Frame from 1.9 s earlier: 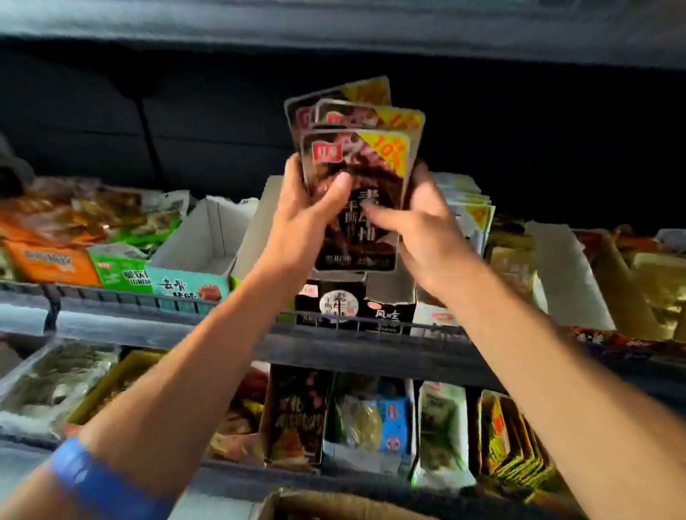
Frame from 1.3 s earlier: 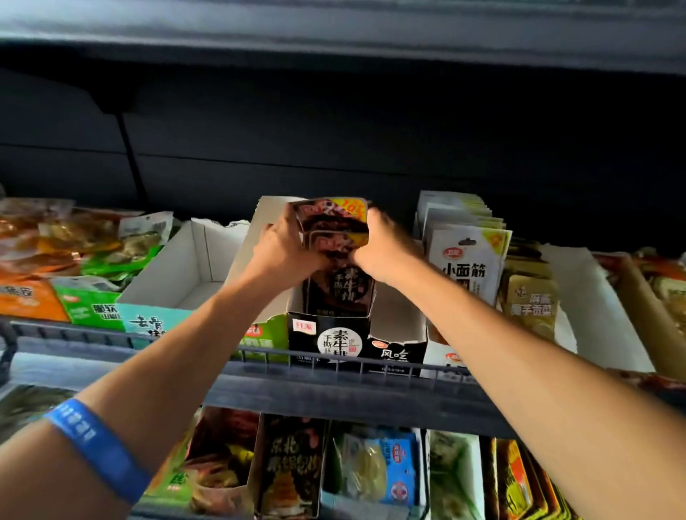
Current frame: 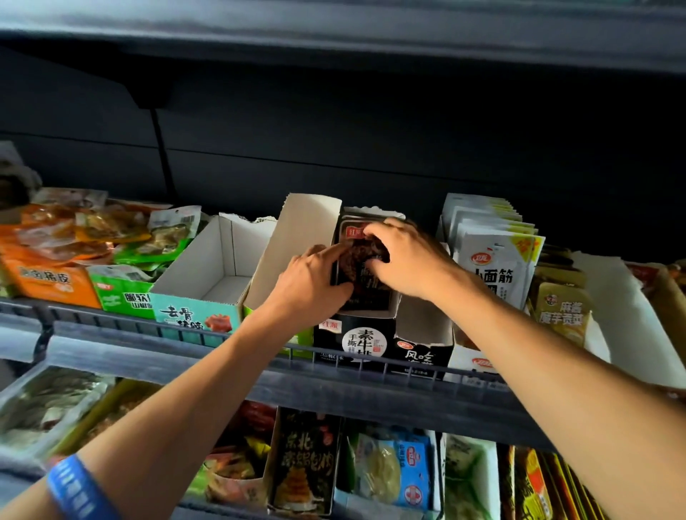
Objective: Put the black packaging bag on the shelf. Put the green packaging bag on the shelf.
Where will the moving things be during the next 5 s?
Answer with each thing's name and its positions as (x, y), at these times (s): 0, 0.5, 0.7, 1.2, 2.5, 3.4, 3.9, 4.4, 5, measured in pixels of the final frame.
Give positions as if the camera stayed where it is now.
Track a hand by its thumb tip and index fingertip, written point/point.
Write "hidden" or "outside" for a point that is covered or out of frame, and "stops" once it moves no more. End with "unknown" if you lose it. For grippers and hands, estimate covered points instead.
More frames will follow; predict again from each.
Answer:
left hand: (349, 286)/(350, 243) (330, 376)/(299, 300) outside/(303, 510) outside outside outside outside outside outside/(406, 456)
right hand: (365, 264)/(363, 228) (377, 329)/(395, 263) outside outside outside outside outside outside/(414, 515) (401, 498)/(419, 418)

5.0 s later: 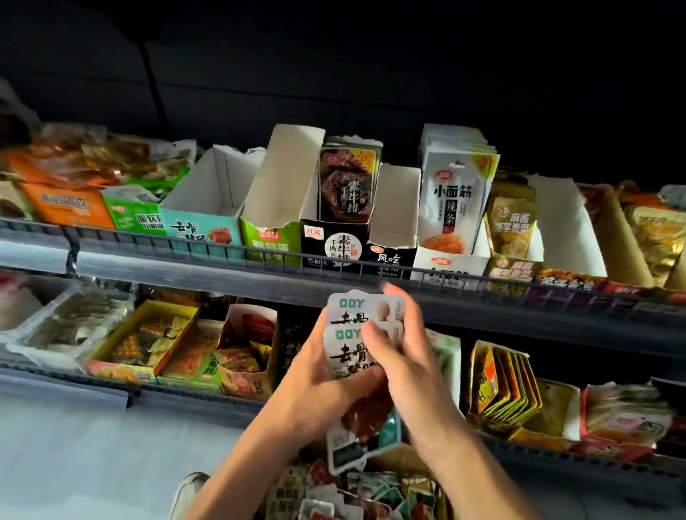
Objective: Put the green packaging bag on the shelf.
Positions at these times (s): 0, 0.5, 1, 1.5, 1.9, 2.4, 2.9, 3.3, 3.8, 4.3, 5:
bunch of white and teal snack packets: (363, 373) (290, 253) (224, 119) (232, 177) (231, 176) (227, 182) (228, 184) (226, 186) (232, 184) (234, 186) (228, 181)
left hand: (376, 370)/(367, 310) (310, 262)/(294, 168) (210, 216)/(214, 224) (210, 224)/(213, 223) (212, 229)/(212, 222) (214, 232)/(211, 220) (215, 233)/(213, 221) (214, 234)/(211, 221) (214, 234)/(212, 221) (214, 234)/(212, 222) (252, 312)/(257, 291)
right hand: (361, 332)/(379, 285) (286, 258)/(281, 223) (214, 123)/(235, 108) (221, 174)/(232, 155) (221, 164)/(231, 133) (222, 177)/(201, 137) (216, 168)/(201, 137) (221, 188)/(217, 154) (223, 181)/(224, 149) (216, 164)/(228, 129) (315, 397)/(327, 357)

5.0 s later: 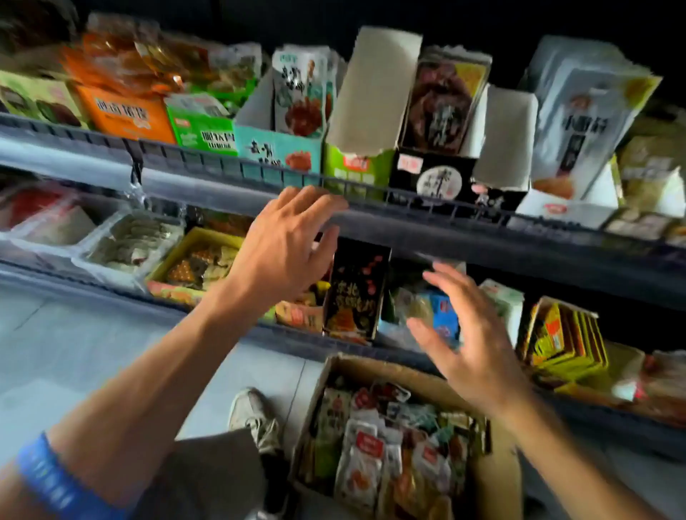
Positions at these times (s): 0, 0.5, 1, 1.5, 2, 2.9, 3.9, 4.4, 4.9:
bunch of white and teal snack packets: (413, 416) (413, 416) (413, 416) (418, 405) (424, 392) (466, 404) (482, 370) (495, 353) (480, 343)
left hand: (341, 243)/(344, 220) (347, 465)/(348, 455) (375, 430)/(371, 389) (376, 447)/(378, 413) (395, 415)/(399, 405) (494, 424)/(482, 363) (475, 363)/(453, 345) (484, 377)/(459, 349) (447, 329)/(449, 327)
right hand: (407, 337)/(415, 297) (426, 492)/(418, 472) (431, 425)/(422, 393) (431, 416)/(424, 411) (460, 390)/(466, 401) (481, 371)/(472, 353) (497, 361)/(475, 350) (525, 340)/(501, 325) (484, 347)/(494, 313)

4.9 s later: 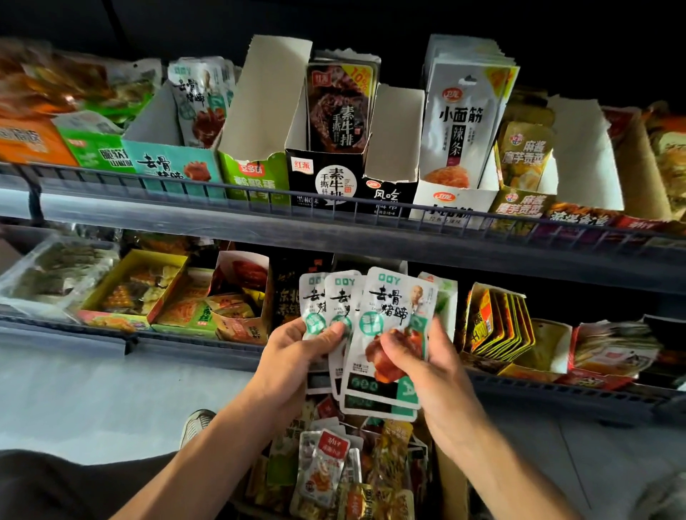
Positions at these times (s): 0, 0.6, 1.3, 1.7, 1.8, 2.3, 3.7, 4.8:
bunch of white and teal snack packets: (375, 338) (315, 226) (183, 70) (192, 102) (194, 111) (191, 107) (204, 119) (204, 117)
left hand: (344, 328)/(350, 325) (321, 261)/(307, 189) (196, 103)/(155, 51) (199, 123)/(142, 52) (200, 129)/(134, 37) (173, 115)/(161, 44) (196, 133)/(181, 51) (299, 452)/(302, 440)
right hand: (376, 341)/(396, 306) (308, 237)/(315, 198) (168, 80)/(203, 31) (205, 107)/(204, 64) (205, 113)/(206, 62) (201, 86)/(223, 71) (245, 82)/(240, 80) (369, 460)/(367, 447)

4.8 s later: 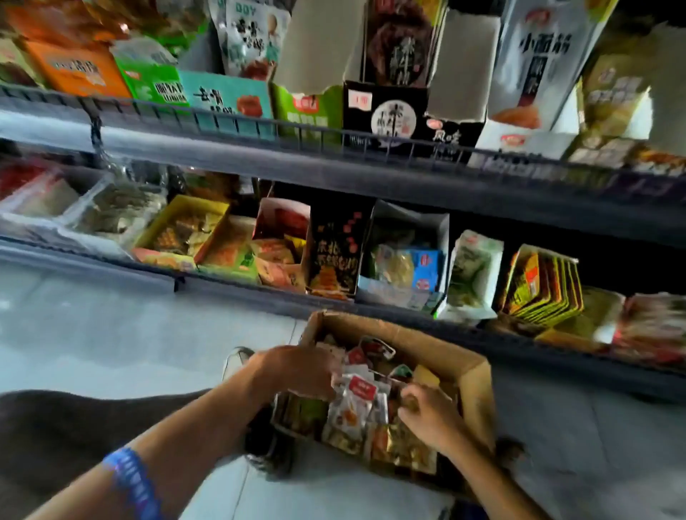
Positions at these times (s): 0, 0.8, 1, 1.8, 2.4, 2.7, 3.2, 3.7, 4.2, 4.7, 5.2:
bunch of cream and green snack packets: hidden hidden hidden hidden hidden hidden hidden (434, 364) (442, 330) (396, 332) (425, 362)
single black snack packet: hidden hidden hidden hidden hidden hidden hidden (431, 355) (455, 375) (407, 373) (429, 370)
white snack packet with red label: (352, 409) (380, 402) (369, 379) (353, 364) (353, 364) (353, 364) (353, 364) hidden hidden hidden hidden
yellow snack packet: (426, 380) (419, 390) (423, 388) (419, 381) (451, 373) hidden hidden hidden hidden hidden hidden
left hand: (336, 384)/(338, 375) (374, 418)/(374, 393) (365, 392)/(356, 377) (391, 446)/(393, 423) (399, 431)/(395, 426) (406, 374)/(406, 373) (398, 397)/(396, 391) (407, 348)/(401, 352) (385, 319)/(388, 316) (344, 294)/(351, 295) (373, 315)/(379, 313)
right hand: (400, 400)/(397, 390) (395, 439)/(389, 425) (409, 434)/(416, 409) (407, 386)/(430, 374) (439, 367)/(445, 363) (431, 446)/(422, 441) (430, 450)/(422, 436) (442, 432)/(435, 423) (459, 337)/(461, 325) (439, 380)/(444, 376) (437, 323)/(418, 326)

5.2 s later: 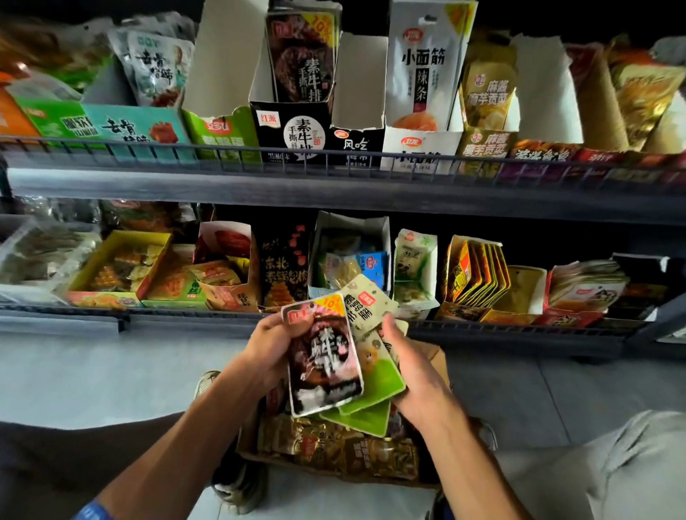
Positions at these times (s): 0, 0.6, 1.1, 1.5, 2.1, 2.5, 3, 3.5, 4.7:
bunch of cream and green snack packets: (370, 359) (390, 372) (385, 374) (382, 339) (368, 309) (362, 297) (237, 122) outside outside
single black snack packet: (323, 355) (333, 386) (333, 386) (333, 386) (333, 386) (333, 386) hidden hidden hidden
left hand: (316, 322)/(323, 320) (329, 339)/(325, 337) (358, 360)/(353, 338) (337, 338)/(345, 315) (348, 331)/(343, 306) (376, 297)/(364, 278) (243, 110)/(236, 65) outside (235, 102)/(216, 135)
right hand: (373, 320)/(360, 326) (379, 352)/(387, 344) (375, 354)/(380, 341) (411, 322)/(417, 311) (434, 299)/(437, 286) (370, 268)/(391, 249) (239, 116)/(244, 76) outside outside

